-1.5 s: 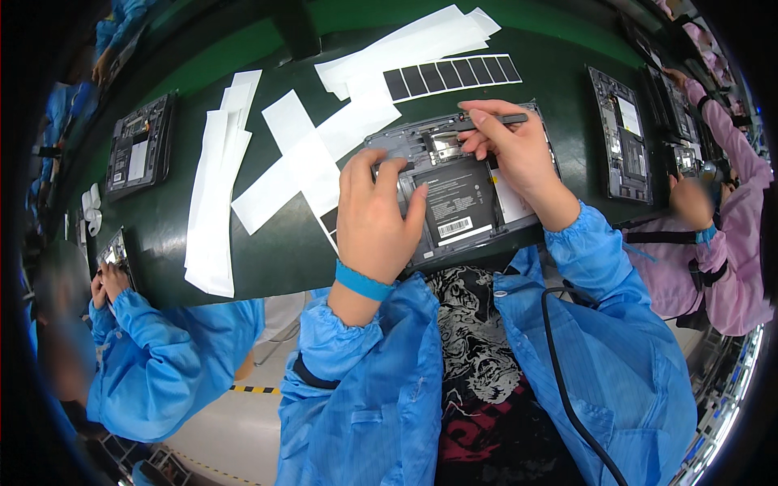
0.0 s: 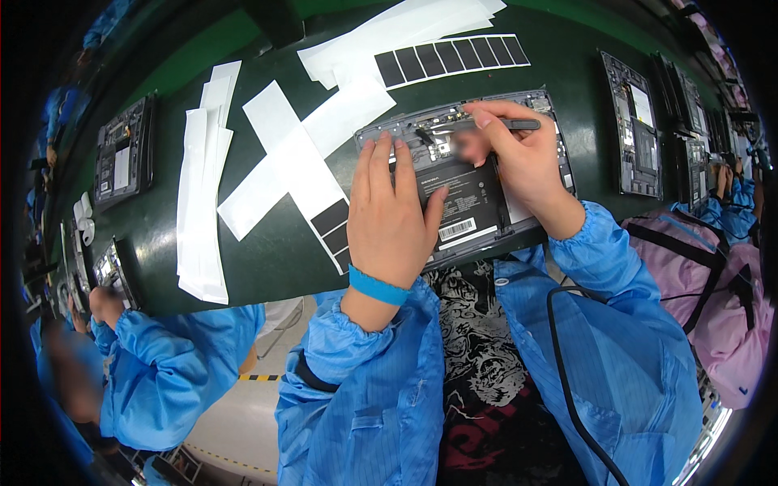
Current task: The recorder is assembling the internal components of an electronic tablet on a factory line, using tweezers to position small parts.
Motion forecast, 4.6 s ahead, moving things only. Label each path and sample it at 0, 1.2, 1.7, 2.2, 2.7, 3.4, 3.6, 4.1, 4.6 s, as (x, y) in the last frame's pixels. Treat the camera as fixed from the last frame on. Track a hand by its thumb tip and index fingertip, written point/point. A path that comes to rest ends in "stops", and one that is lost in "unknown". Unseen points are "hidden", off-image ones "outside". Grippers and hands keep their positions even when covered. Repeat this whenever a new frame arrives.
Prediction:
black tweezers: (492, 124) (492, 123) (491, 122) (490, 121) (486, 121) (380, 171) (378, 172) (385, 170) (387, 176)

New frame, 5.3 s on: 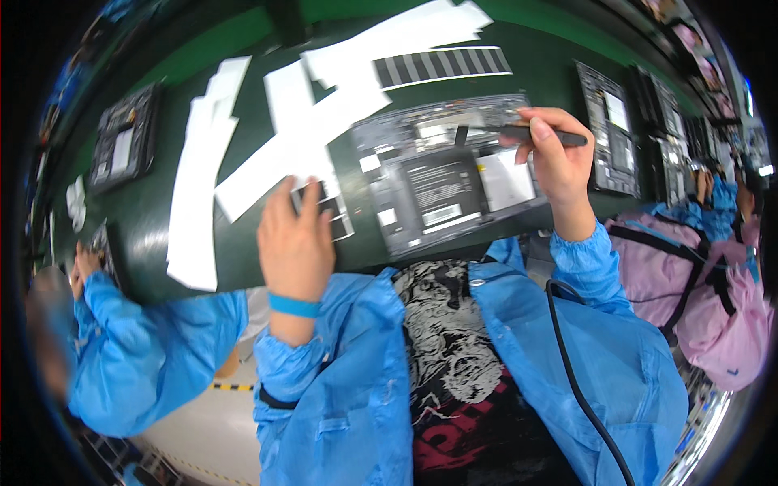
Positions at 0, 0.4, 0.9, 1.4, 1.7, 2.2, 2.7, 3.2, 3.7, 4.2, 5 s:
black tweezers: (532, 132) (559, 100) (532, 105) (532, 108) (534, 107) (537, 108) (576, 96) (434, 42) (431, 45) (428, 47) (494, 35)
small black adhesive patch: (461, 136) (484, 125) (503, 116) (506, 118) (506, 117) hidden hidden hidden hidden hidden hidden
black adhesive strip: (387, 73) (387, 73) (387, 73) (387, 73) (387, 73) (387, 73) (387, 73) (387, 73) (387, 73) (396, 66) (443, 42)
left hand: (325, 211)/(316, 180) (514, 161)/(495, 131) (523, 181)/(514, 139) (525, 182)/(517, 139) (525, 183)/(517, 140) (520, 174)/(512, 130) (520, 160)/(502, 112) (426, 102)/(399, 76) (431, 103)/(407, 81) (431, 101)/(407, 78) (427, 97)/(408, 85)
right hand: (536, 122)/(518, 111) (563, 91)/(559, 88) (532, 93)/(531, 90) (535, 96)/(536, 97) (536, 95)/(538, 97) (536, 98)/(541, 98) (583, 86)/(567, 85) (424, 39)/(420, 47) unknown

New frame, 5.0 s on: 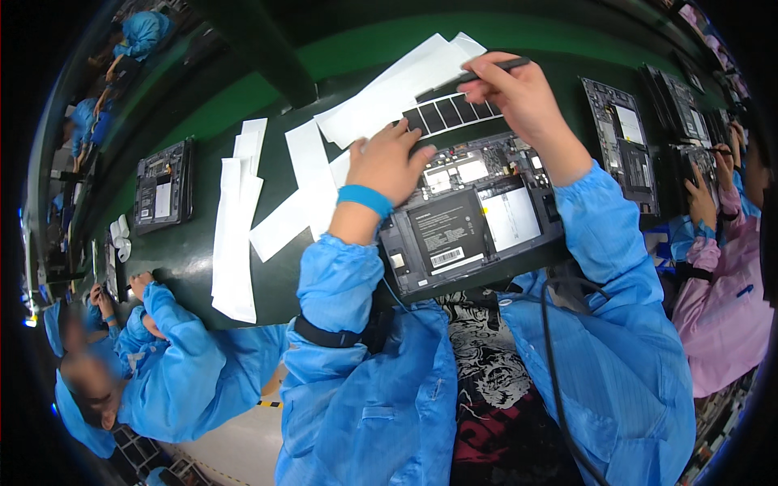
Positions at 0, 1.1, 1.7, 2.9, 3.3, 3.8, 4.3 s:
black tweezers: (481, 73) (504, 138) (503, 142) (514, 125) (555, 168) hidden hidden
open tablet with exposed battery: (468, 210) (468, 210) (468, 210) (468, 210) (461, 205) (277, 239) (232, 237)
black adhesive strip: (427, 96) (468, 147) (468, 149) hidden hidden hidden hidden
left hand: (428, 145)/(411, 132) (449, 155)/(437, 167) (449, 156)/(433, 166) (446, 157)/(420, 153) (414, 259)/(368, 225) (221, 296)/(191, 276) (197, 271)/(178, 266)
right hand: (476, 66)/(464, 69) (495, 136)/(488, 138) (492, 142)/(487, 143) (519, 111)/(504, 117) (562, 178)/(554, 161) (381, 213)/(360, 179) (278, 223)/(271, 198)

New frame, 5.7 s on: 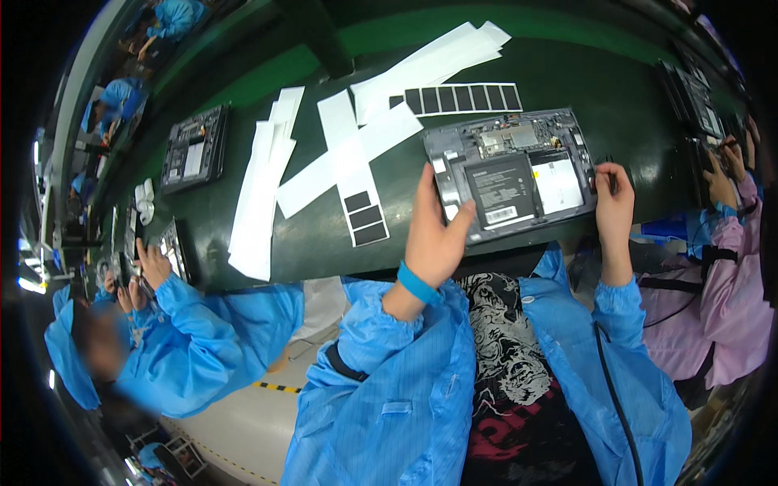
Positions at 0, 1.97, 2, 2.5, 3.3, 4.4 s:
black tweezers: (611, 179) (523, 118) (520, 117) (511, 120) (509, 120) (518, 103)
left hand: (470, 203)/(429, 165) (408, 208)/(400, 190) (420, 203)/(411, 182) (461, 186)/(446, 152) (482, 186)/(467, 143) (491, 173)/(468, 133)
right hand: (599, 173)/(597, 167) (522, 107)/(515, 103) (520, 105)/(513, 103) (504, 114)/(501, 116) (501, 115)/(501, 119) (513, 92)/(504, 99)

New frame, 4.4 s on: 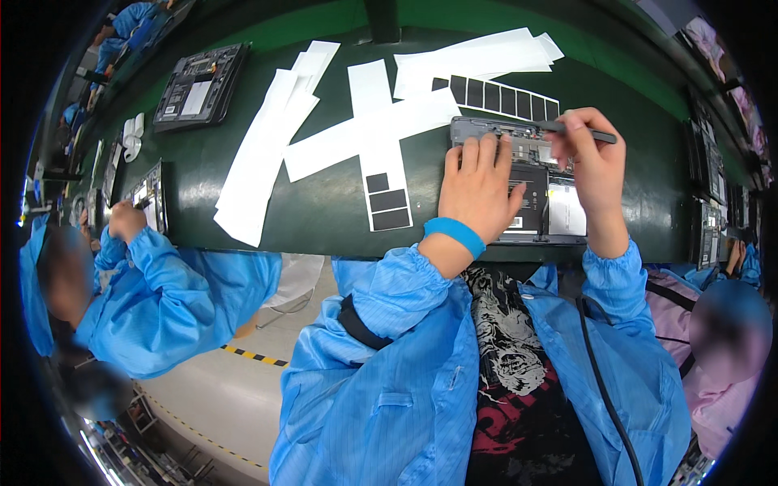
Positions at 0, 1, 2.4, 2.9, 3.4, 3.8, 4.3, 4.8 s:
black tweezers: (571, 129) (424, 156) (604, 151) stops
small black adhesive patch: (378, 182) (388, 182) (569, 157) stops
left hand: (519, 185)/(508, 140) (410, 224)/(404, 186) (576, 214)/(575, 176) stops
right hand: (570, 117)/(558, 120) (411, 154)/(410, 152) (602, 142)/(599, 144) (606, 143)/(604, 144) (606, 143)/(605, 145) stops

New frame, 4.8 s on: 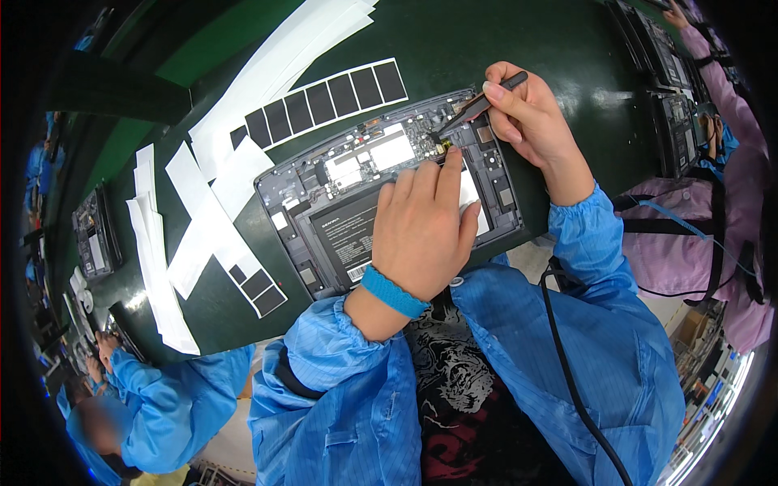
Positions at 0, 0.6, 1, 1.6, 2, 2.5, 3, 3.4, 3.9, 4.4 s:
black tweezers: (485, 101) (485, 95) (484, 93) (535, 66) (282, 62) (298, 78) (290, 84) (294, 62) (295, 79) (310, 36)
black adhesive strip: (257, 128) (257, 128) (257, 128) (257, 128) (257, 128) (257, 128) (257, 128) (257, 128) (274, 122) (225, 104)
left hand: (469, 207)/(456, 152) (470, 208)/(457, 152) (466, 198)/(454, 145) (468, 194)/(433, 127) (294, 162)/(264, 134) (294, 165)/(276, 134) stops
right hand: (489, 85)/(491, 88) (485, 81)/(488, 82) (482, 80)/(488, 83) (555, 53)/(529, 57) (264, 59)/(274, 66) (281, 81)/(291, 87) (274, 87)/(275, 89) (274, 60)/(276, 65) (278, 79)/(285, 85) (293, 27)/(289, 30)

